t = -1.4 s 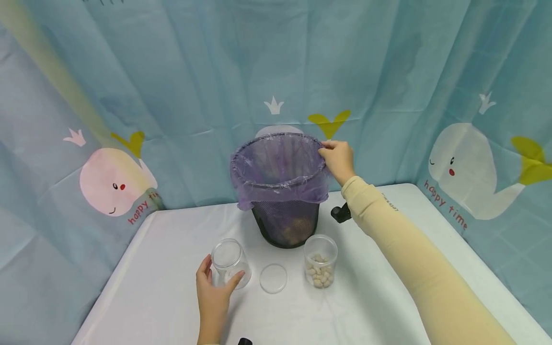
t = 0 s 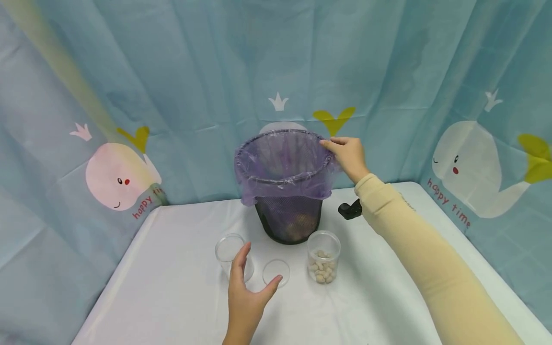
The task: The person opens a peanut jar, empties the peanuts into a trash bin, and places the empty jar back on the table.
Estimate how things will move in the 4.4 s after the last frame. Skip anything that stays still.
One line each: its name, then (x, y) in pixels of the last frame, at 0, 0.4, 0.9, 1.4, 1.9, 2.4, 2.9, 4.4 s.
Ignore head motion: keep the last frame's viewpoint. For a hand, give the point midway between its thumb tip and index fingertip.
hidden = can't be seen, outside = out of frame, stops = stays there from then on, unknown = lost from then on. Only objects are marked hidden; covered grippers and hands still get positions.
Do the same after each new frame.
left hand: (259, 262) (272, 265) (288, 265) (295, 266) (303, 266) (306, 265) (313, 267) (309, 263)
right hand: (321, 139) (338, 144) (345, 173) (340, 208) (331, 229) (323, 240) (319, 245) (323, 240)

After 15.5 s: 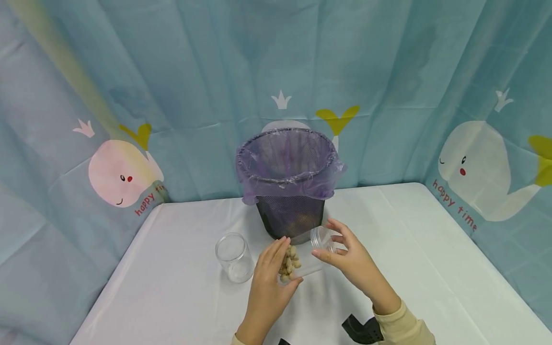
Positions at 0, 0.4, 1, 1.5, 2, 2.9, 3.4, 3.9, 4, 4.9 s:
clear plastic jar of peanuts: (304, 255) (305, 256) (306, 256) (306, 254) (296, 250) (285, 248) stops
clear round plastic lid: (323, 243) (324, 246) (325, 245) (328, 243) (337, 239) (347, 250) (350, 255) (351, 259) (351, 260) (352, 266)
left hand: (291, 263) (291, 263) (291, 264) (292, 261) (282, 259) (269, 256) stops
right hand: (315, 235) (313, 238) (314, 238) (319, 237) (330, 233) (337, 243) (340, 250) (342, 255) (342, 257) (342, 265)

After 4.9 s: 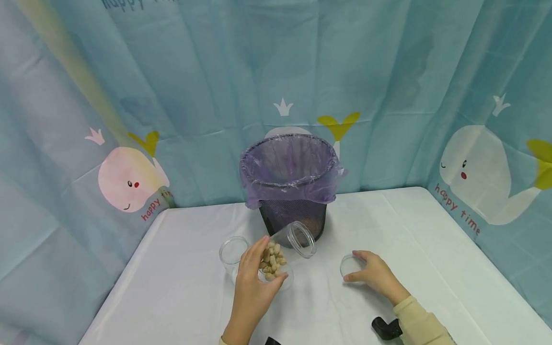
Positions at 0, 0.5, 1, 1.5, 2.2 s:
clear plastic jar of peanuts: (287, 250) (287, 249) (271, 221) (259, 180) (263, 155)
left hand: (271, 259) (271, 258) (253, 229) (242, 186) (245, 156)
right hand: (345, 268) (345, 269) (350, 236) (353, 184) (342, 137)

